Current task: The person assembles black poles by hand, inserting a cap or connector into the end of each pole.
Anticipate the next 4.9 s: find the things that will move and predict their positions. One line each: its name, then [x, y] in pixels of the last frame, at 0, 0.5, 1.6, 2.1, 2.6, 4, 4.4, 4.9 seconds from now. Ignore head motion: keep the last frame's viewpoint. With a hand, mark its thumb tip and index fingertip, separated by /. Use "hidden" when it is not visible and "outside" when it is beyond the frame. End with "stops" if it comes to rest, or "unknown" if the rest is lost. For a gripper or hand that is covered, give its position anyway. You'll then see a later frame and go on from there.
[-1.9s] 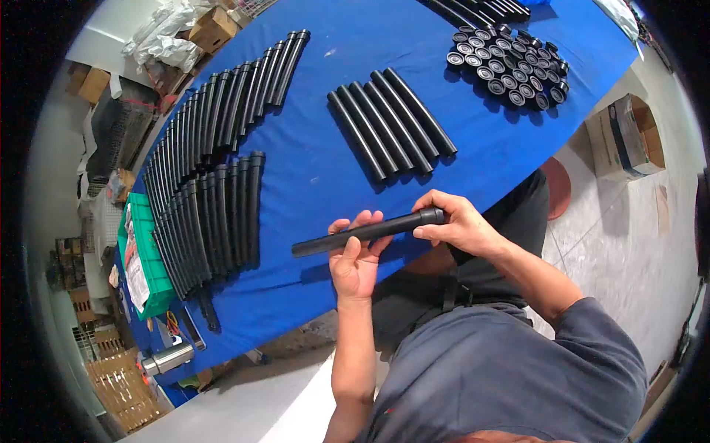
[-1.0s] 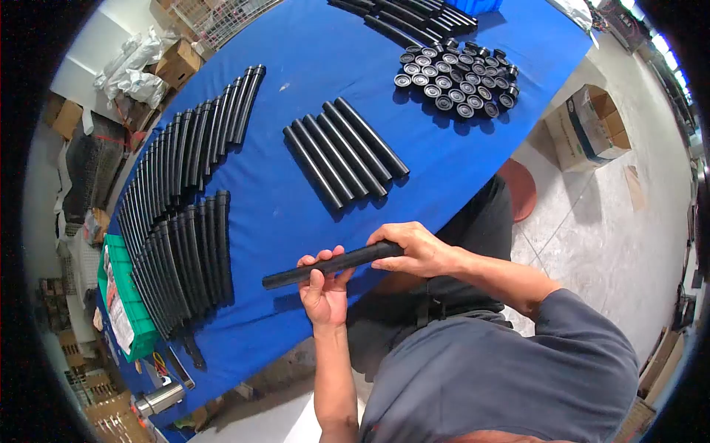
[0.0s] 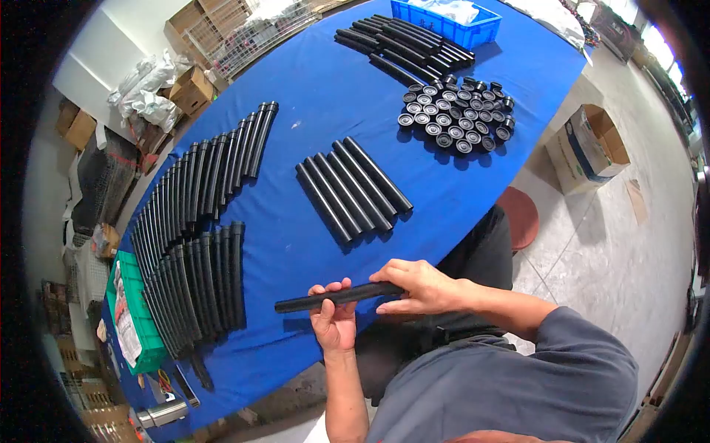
left hand: [327, 303]/[320, 289] [332, 303]/[322, 290] [333, 299]/[326, 283] [335, 299]/[331, 286] [334, 298]/[330, 286] [338, 297]/[330, 285] stops

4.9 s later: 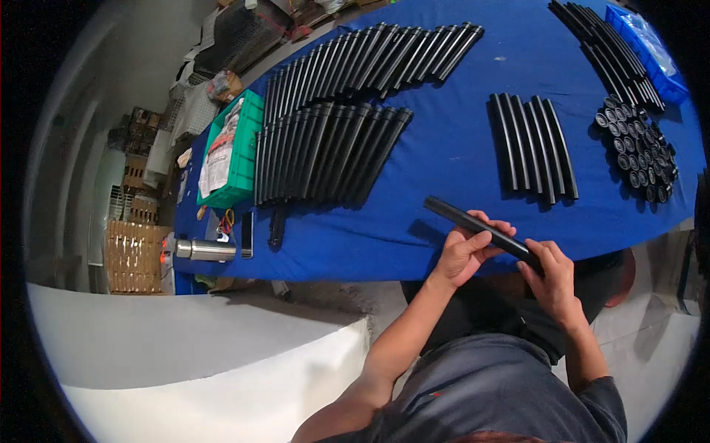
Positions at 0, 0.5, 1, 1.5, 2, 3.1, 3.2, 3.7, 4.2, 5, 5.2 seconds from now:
black pole with end cap: [486, 231] [487, 232] [484, 238] [480, 235] [483, 241] [385, 155] stops
left hand: [487, 235]/[486, 219] [488, 233]/[489, 220] [485, 238]/[485, 220] [488, 238]/[485, 220] [485, 243]/[485, 223] [366, 152]/[355, 140] [366, 152]/[356, 140] [367, 154]/[352, 138] [404, 147]/[395, 139] [462, 167]/[457, 158] [463, 168]/[457, 159]
right hand: [523, 266]/[529, 242] [525, 264]/[532, 243] [523, 270]/[526, 251] [521, 270]/[529, 245] [523, 270]/[525, 250] [541, 246]/[545, 230] [542, 245]/[546, 229] [541, 244]/[545, 230] [540, 247]/[544, 234] [598, 133]/[599, 111] [598, 130]/[597, 115]

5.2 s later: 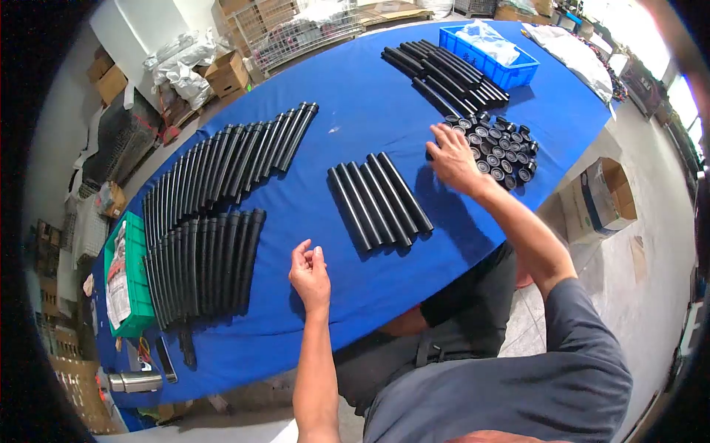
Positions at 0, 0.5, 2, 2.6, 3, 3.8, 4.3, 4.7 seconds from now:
black pole: [349, 208] [349, 208] [332, 301] [381, 299] [387, 291] [382, 285] stops
round black cap: [433, 148] [453, 205] stops
left hand: [317, 248]/[311, 242] [318, 251]/[313, 246] [342, 294]/[329, 282] [365, 305]/[363, 285] [371, 306]/[371, 286] [358, 311]/[355, 312] [374, 291]/[375, 271] [385, 315]/[376, 300]
right hand: [436, 158]/[431, 145] [452, 221]/[453, 192] [403, 331]/[397, 293] [393, 309]/[390, 285] [410, 299]/[397, 276] [402, 299]/[390, 277] [407, 288]/[394, 266] [403, 286]/[399, 273]

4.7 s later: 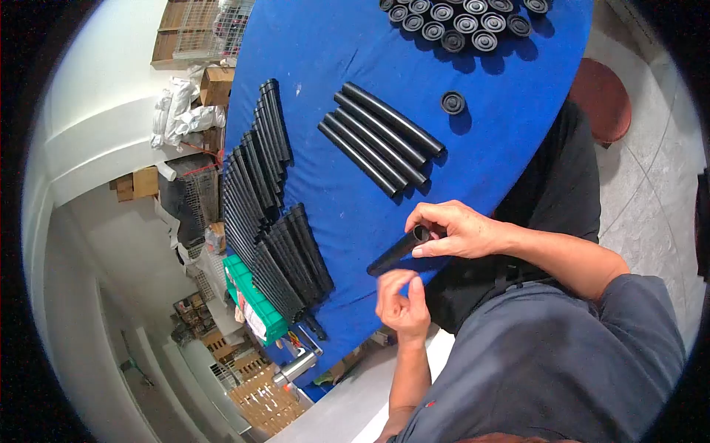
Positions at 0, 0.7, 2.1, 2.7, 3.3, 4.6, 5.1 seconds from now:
black pole: [397, 253] [366, 262] [367, 263] [375, 264] [377, 261] [380, 267] [379, 267]
round black cap: [453, 103] [449, 102] [420, 236] [423, 248] [416, 255] [433, 258] [433, 260]
left hand: [418, 280]/[405, 266] [383, 259]/[383, 238] [398, 248]/[392, 234] [372, 266]/[367, 255] [369, 267]/[363, 255] [381, 270]/[369, 254] [380, 269]/[371, 255]
right hand: [416, 255]/[413, 233] [462, 120]/[437, 98] [421, 248]/[412, 226] [416, 262]/[409, 241] [423, 250]/[412, 237] [420, 273]/[417, 250] [417, 276]/[415, 253]

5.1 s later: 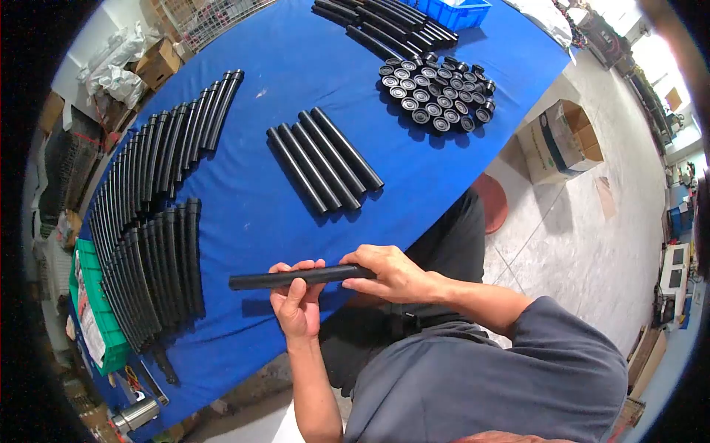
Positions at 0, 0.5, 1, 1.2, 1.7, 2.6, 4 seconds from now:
black pole: [300, 277] [296, 278] [292, 279] [291, 280] [292, 279] [297, 277] [321, 273]
left hand: [298, 281]/[288, 265] [296, 282]/[287, 264] [298, 281]/[288, 264] [295, 281]/[284, 263] [299, 282]/[289, 264] [301, 280]/[292, 261] [259, 280]/[227, 263]
right hand: [348, 287]/[345, 264] [348, 289]/[344, 266] [350, 291]/[345, 269] [348, 289]/[342, 266] [352, 290]/[348, 270] [355, 293]/[348, 269] [375, 282]/[371, 273]

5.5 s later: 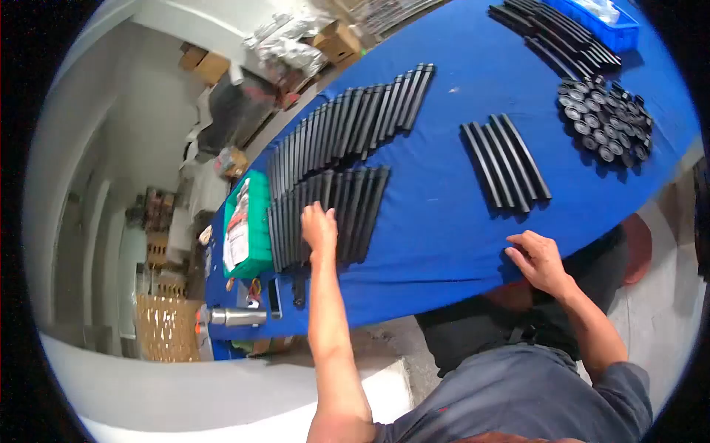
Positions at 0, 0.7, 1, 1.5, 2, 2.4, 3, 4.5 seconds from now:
black pole: [483, 165] [483, 165] [483, 165] [483, 165] [480, 161] [445, 175] [445, 173] [485, 266]
round black cap: [590, 142] [590, 142] [590, 142] [590, 142] [590, 142] [590, 142] [583, 162] [577, 191]
left hand: [330, 211]/[318, 206] [441, 186]/[436, 180] [436, 191]/[435, 183] [425, 198]/[422, 194] [496, 206]/[494, 180] [466, 194]/[457, 181] [463, 195]/[456, 184] [480, 278]/[476, 260]
right hand: [500, 253]/[502, 243] [510, 254]/[513, 245] [512, 253]/[513, 242] [511, 250]/[512, 242] [512, 255]/[513, 245] [588, 169]/[599, 141] [582, 175]/[588, 157] [510, 274]/[501, 249]

